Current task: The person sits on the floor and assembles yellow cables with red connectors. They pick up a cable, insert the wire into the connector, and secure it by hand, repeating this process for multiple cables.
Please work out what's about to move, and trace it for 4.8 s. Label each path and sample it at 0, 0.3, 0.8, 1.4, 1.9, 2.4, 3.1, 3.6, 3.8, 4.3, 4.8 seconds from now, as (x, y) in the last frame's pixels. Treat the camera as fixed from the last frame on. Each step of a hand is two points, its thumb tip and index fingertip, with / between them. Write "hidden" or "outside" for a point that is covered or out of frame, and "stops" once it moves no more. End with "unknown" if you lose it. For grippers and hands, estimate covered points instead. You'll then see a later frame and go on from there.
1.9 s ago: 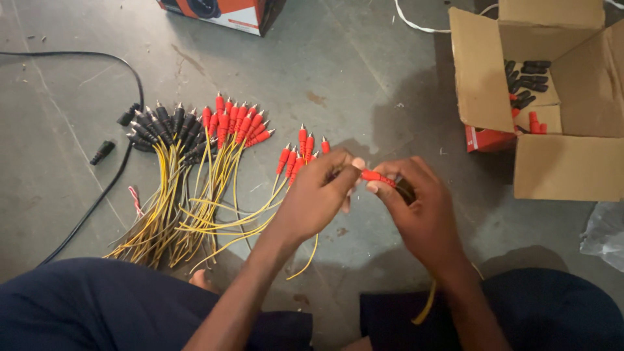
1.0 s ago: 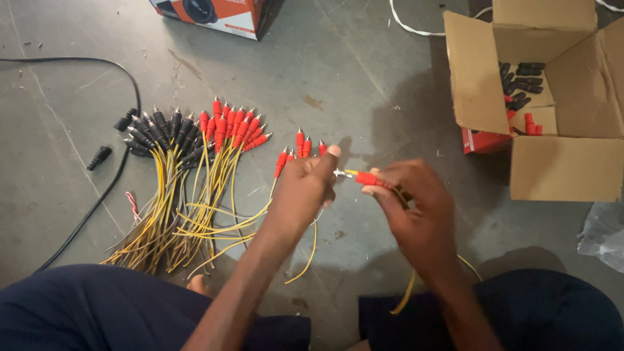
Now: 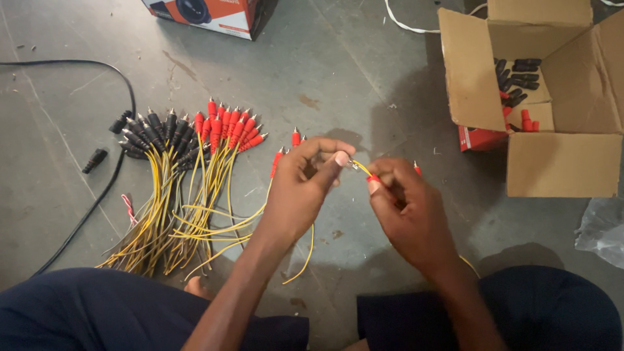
yellow cable with red connector: (373, 180) (384, 186) (372, 184) (357, 179) (355, 175) (362, 176) (370, 178) (364, 175) (364, 183) (341, 182) (345, 188)
left hand: (345, 157)/(352, 155) (349, 159)/(356, 156) (346, 158)/(353, 154) (356, 170)/(366, 163) (353, 164)/(360, 160) (354, 169)/(363, 161) (353, 167)/(361, 159) (355, 167)/(362, 162) (356, 169)/(364, 169) (330, 159)/(331, 171) (330, 167)/(326, 172)
right hand: (369, 185)/(367, 172) (369, 179)/(370, 183) (365, 187)/(362, 172) (369, 188)/(370, 176) (375, 184)/(373, 176) (373, 183)/(365, 197) (370, 186)/(368, 194) (370, 177)/(363, 200) (379, 172)/(368, 211) (333, 208)/(327, 218) (338, 210)/(343, 214)

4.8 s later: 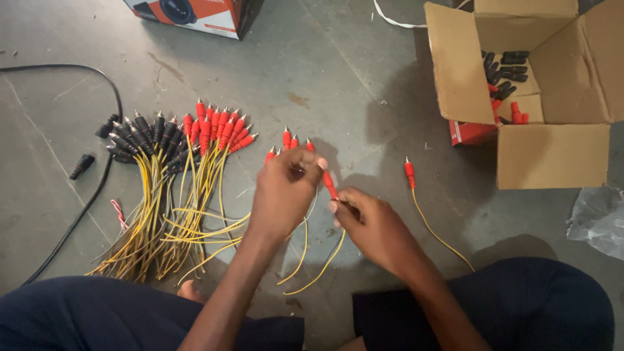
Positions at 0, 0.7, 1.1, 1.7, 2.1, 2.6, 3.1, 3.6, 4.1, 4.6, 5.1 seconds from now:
yellow cable with red connector: (409, 174) (396, 173) (362, 184) (347, 179) (343, 180) (352, 175) (361, 171) (367, 168) (369, 170) (370, 178) (364, 173)
left hand: (321, 163)/(317, 168) (333, 185)/(329, 161) (343, 187)/(339, 168) (339, 169)/(330, 186) (335, 157)/(319, 195) (339, 156)/(329, 190) (338, 153)/(338, 182) (325, 145)/(325, 183) (336, 153)/(334, 168) (339, 158)/(338, 167) (329, 150)/(325, 164)
right hand: (330, 207)/(336, 211) (396, 182)/(405, 173) (377, 180)/(369, 191) (361, 177)/(360, 195) (349, 185)/(354, 175) (356, 183)/(360, 174) (362, 181)/(367, 167) (369, 179)/(376, 164) (371, 178)/(369, 162) (364, 179)/(365, 174) (363, 185)/(353, 160)

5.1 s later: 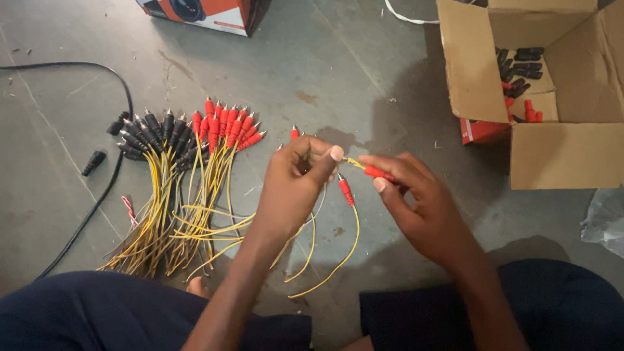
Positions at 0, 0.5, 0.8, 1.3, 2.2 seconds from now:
left hand: (341, 150)/(336, 165) (355, 165)/(361, 164) (355, 166)/(364, 158) (357, 168)/(366, 162) (350, 162)/(359, 159)
right hand: (375, 186)/(366, 160) (376, 183)/(374, 176) (370, 187)/(382, 170) (376, 181)/(371, 182) (366, 178)/(366, 170)

